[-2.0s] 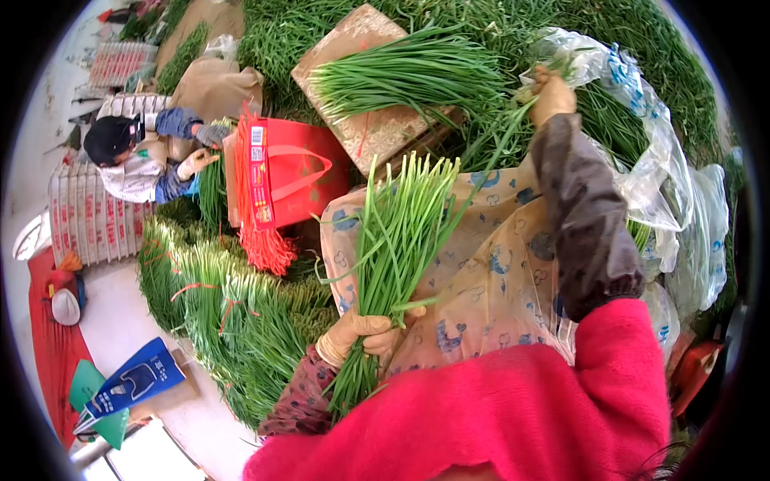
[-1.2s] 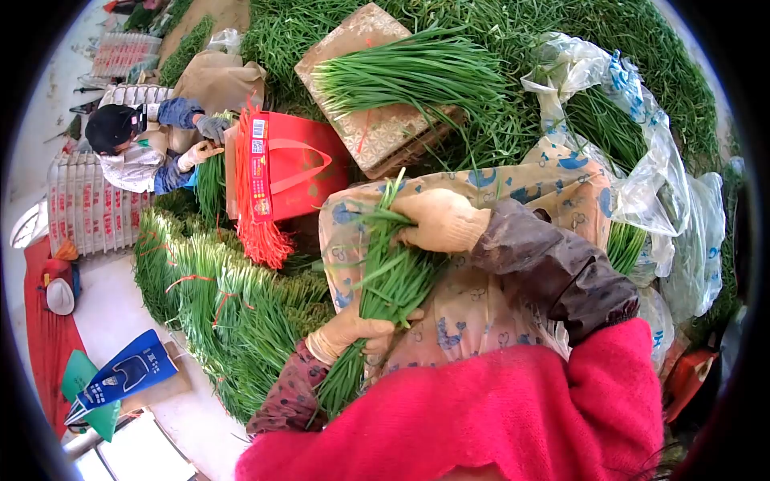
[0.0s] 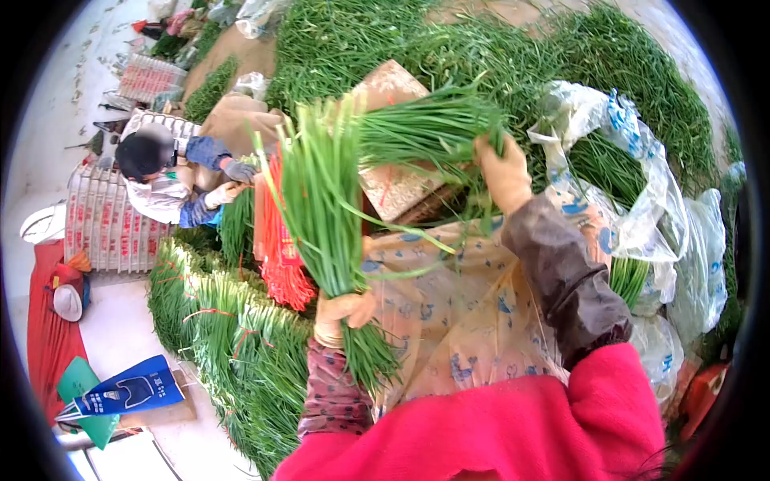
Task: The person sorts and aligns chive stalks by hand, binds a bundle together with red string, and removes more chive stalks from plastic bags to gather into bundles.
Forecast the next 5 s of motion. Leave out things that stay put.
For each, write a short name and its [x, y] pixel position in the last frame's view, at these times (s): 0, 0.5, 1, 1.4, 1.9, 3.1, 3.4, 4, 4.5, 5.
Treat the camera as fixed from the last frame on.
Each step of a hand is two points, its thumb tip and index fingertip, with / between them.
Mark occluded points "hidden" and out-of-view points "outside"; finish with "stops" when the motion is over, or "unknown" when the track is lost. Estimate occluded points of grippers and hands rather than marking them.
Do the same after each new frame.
handful of green chives: [331, 228] [353, 228] [375, 270] [441, 286] [449, 306] [420, 323] [407, 319] [390, 311] [399, 311] [380, 317]
left hand: [355, 299]/[365, 259] [376, 297]/[380, 273] [384, 347]/[392, 317] [408, 348]/[410, 304] [436, 352]/[440, 301] [429, 367]/[424, 325] [419, 365]/[415, 322] [405, 351]/[399, 310] [416, 357]/[414, 316] [388, 369]/[402, 335]
right hand: [476, 144]/[477, 141] [404, 201]/[412, 186] [503, 161]/[489, 166] [472, 200]/[423, 218] [489, 210]/[430, 235] [597, 137]/[592, 137] [461, 215]/[457, 219] [536, 108]/[522, 106] [424, 292]/[411, 273] [462, 135]/[463, 114]

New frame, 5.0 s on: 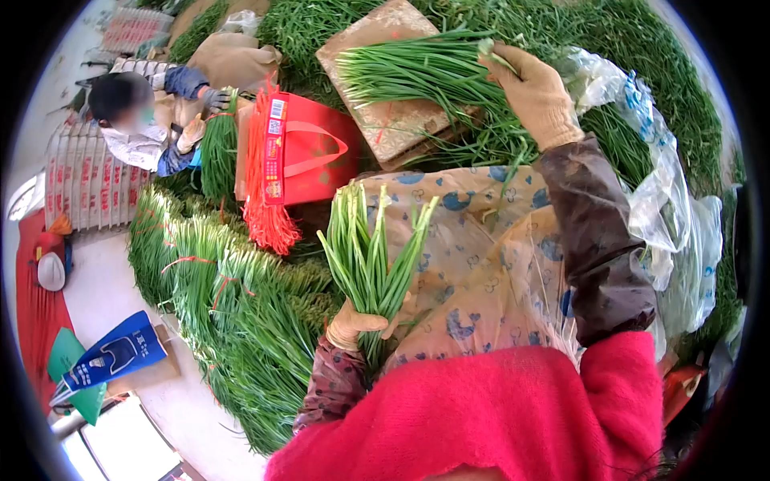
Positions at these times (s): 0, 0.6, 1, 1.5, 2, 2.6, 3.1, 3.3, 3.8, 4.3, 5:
handful of green chives: [377, 267] [391, 220] [421, 230] [429, 229] [440, 235] [436, 241] [431, 236] [434, 236] [439, 230] [434, 235] [450, 227]
left hand: [384, 327]/[399, 289] [413, 265]/[395, 223] [438, 287]/[406, 212] [448, 267]/[460, 229] [453, 264]/[471, 230] [443, 273]/[467, 218] [440, 263]/[461, 222] [442, 265]/[466, 232] [440, 263]/[468, 228] [434, 266]/[460, 252] [456, 270]/[485, 234]
right hand: [488, 73]/[489, 52] [458, 128]/[396, 124] [402, 189]/[418, 124] [484, 123]/[454, 100] [460, 157]/[446, 128] [608, 17]/[605, 9] [468, 222]/[462, 206] [471, 211]/[467, 202] [486, 220]/[485, 148] [482, 203]/[480, 185] [513, 189]/[466, 138]

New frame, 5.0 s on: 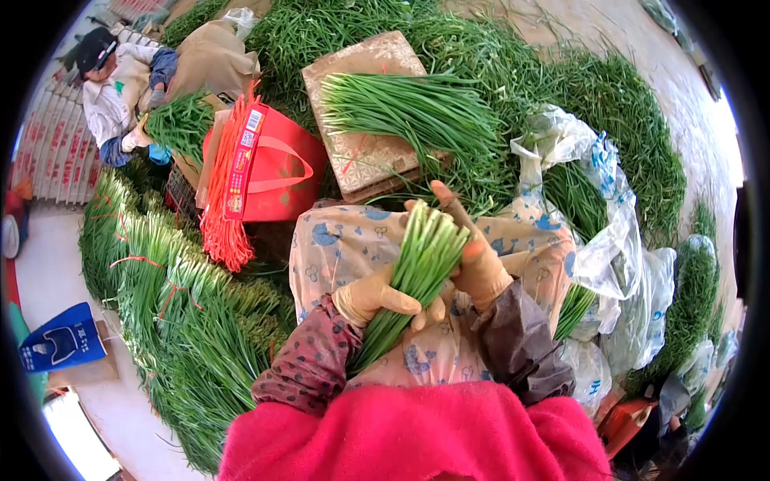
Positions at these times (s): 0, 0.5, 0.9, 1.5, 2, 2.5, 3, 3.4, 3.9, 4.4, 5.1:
handful of green chives: [415, 271] [551, 85] [400, 191] [403, 188] [465, 157] [486, 127] [375, 122] [366, 121] hidden hidden hidden
large bundle of green chives: [407, 108] [407, 108] [407, 108] [407, 108] [407, 108] [407, 108] [407, 108] [407, 108] [407, 108] [367, 94] [363, 93]
red binding string: [353, 160] [353, 160] [353, 160] [353, 160] [353, 160] [353, 160] [353, 160] hidden hidden hidden [364, 75]
left hand: [418, 312]/[446, 279] [379, 267]/[357, 194] [430, 199]/[405, 133] [395, 167]/[394, 149] [397, 153]/[377, 145] [455, 251]/[457, 240] [408, 209]/[404, 195] [365, 132]/[371, 124] [363, 123]/[371, 129] [366, 120]/[369, 122] [367, 117]/[373, 117]
right hand: [482, 243]/[439, 186] [596, 40]/outside [350, 165]/[357, 47] [399, 224]/[434, 154] [448, 177]/[453, 163] [471, 145]/[477, 133] [377, 131]/[368, 125] [372, 136]/[378, 126] [368, 134]/[379, 125] [382, 68]/[390, 67] [360, 79]/[368, 74]

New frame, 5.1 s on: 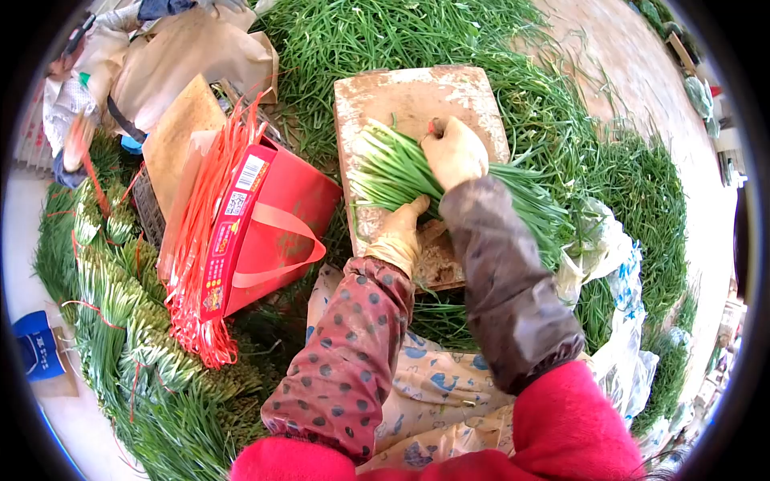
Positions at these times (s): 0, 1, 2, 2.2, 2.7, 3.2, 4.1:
large bundle of green chives: [439, 178] [450, 199] [457, 192] [461, 190] [464, 201] stops
red binding string: [433, 130] [425, 127] [435, 128] [438, 134] [427, 166] [422, 181] [429, 177]
left hand: [421, 196]/[426, 194] [391, 253]/[380, 240] [423, 218]/[426, 212] [433, 192]/[433, 195] [431, 180]/[430, 184] [430, 184]/[429, 189] [435, 189]/[429, 185]
right hand: [427, 135]/[436, 128] [435, 138]/[439, 131] [437, 139]/[452, 120] [437, 142]/[449, 123] [437, 173]/[443, 151] [444, 185]/[438, 163] [444, 180]/[449, 162]

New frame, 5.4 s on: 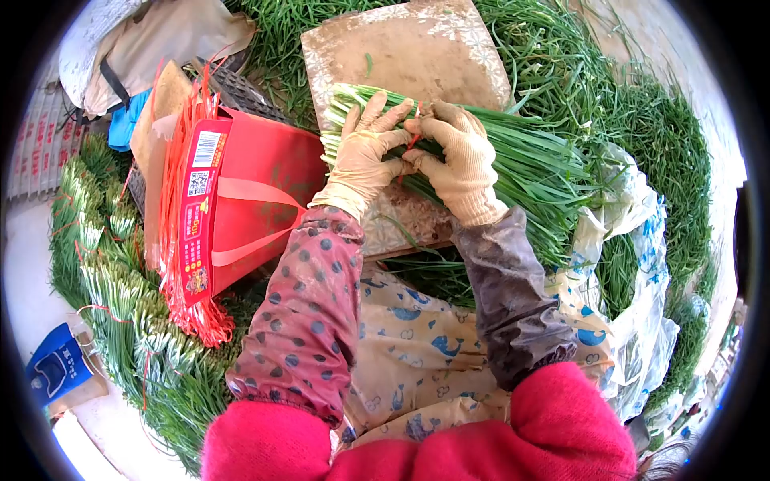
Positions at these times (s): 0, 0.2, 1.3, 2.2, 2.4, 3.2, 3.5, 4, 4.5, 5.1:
large bundle of green chives: [463, 150] [471, 150] [480, 158] [475, 156] [483, 158] [508, 51] [490, 79] [485, 120] [481, 118] [470, 106]
red binding string: [414, 136] [419, 128] [420, 133] [425, 136] [418, 137] [402, 141] [404, 123] [428, 141] [433, 98] [422, 143]
left hand: [408, 168]/[418, 133] [410, 169]/[418, 132] [412, 138]/[410, 133] [413, 139]/[412, 134] [415, 138]/[411, 128] [380, 124]/[382, 99] [410, 136]/[413, 120] [430, 132]/[425, 124] [433, 167]/[401, 96] [410, 142]/[393, 106]
right hand: [413, 154]/[418, 124] [420, 147]/[421, 136] [544, 149]/[548, 134] [617, 111]/[645, 94] [474, 184]/[463, 110] unknown

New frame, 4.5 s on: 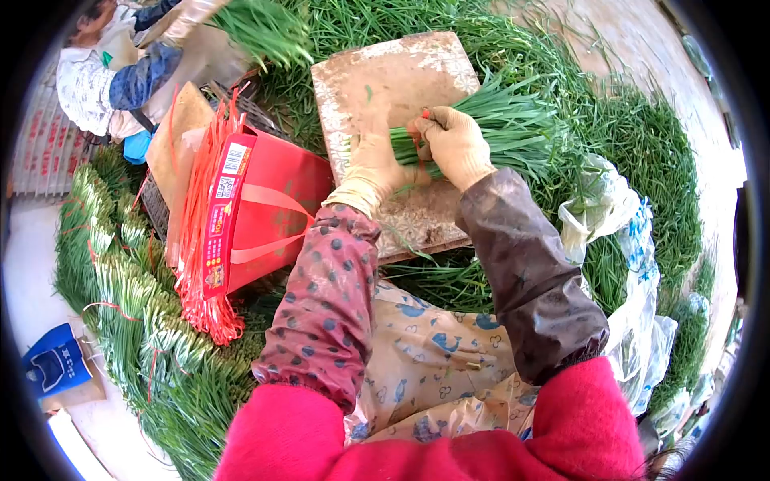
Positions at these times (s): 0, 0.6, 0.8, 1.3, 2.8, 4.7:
large bundle of green chives: [463, 135] [455, 127] [468, 122] [473, 139] [237, 445] [233, 457]
red binding string: [423, 120] [415, 157] [422, 136] [450, 203] [279, 464] outside
left hand: [426, 178]/[398, 119] [406, 159]/[392, 129] [422, 165]/[408, 129] [446, 203]/[420, 172] [273, 477]/[245, 462] [282, 474]/[228, 468]
right hand: [418, 120]/[416, 121] [418, 196]/[416, 187] [419, 155]/[417, 148] [472, 254]/[468, 244] [486, 287]/[489, 272] [228, 444]/[218, 427]

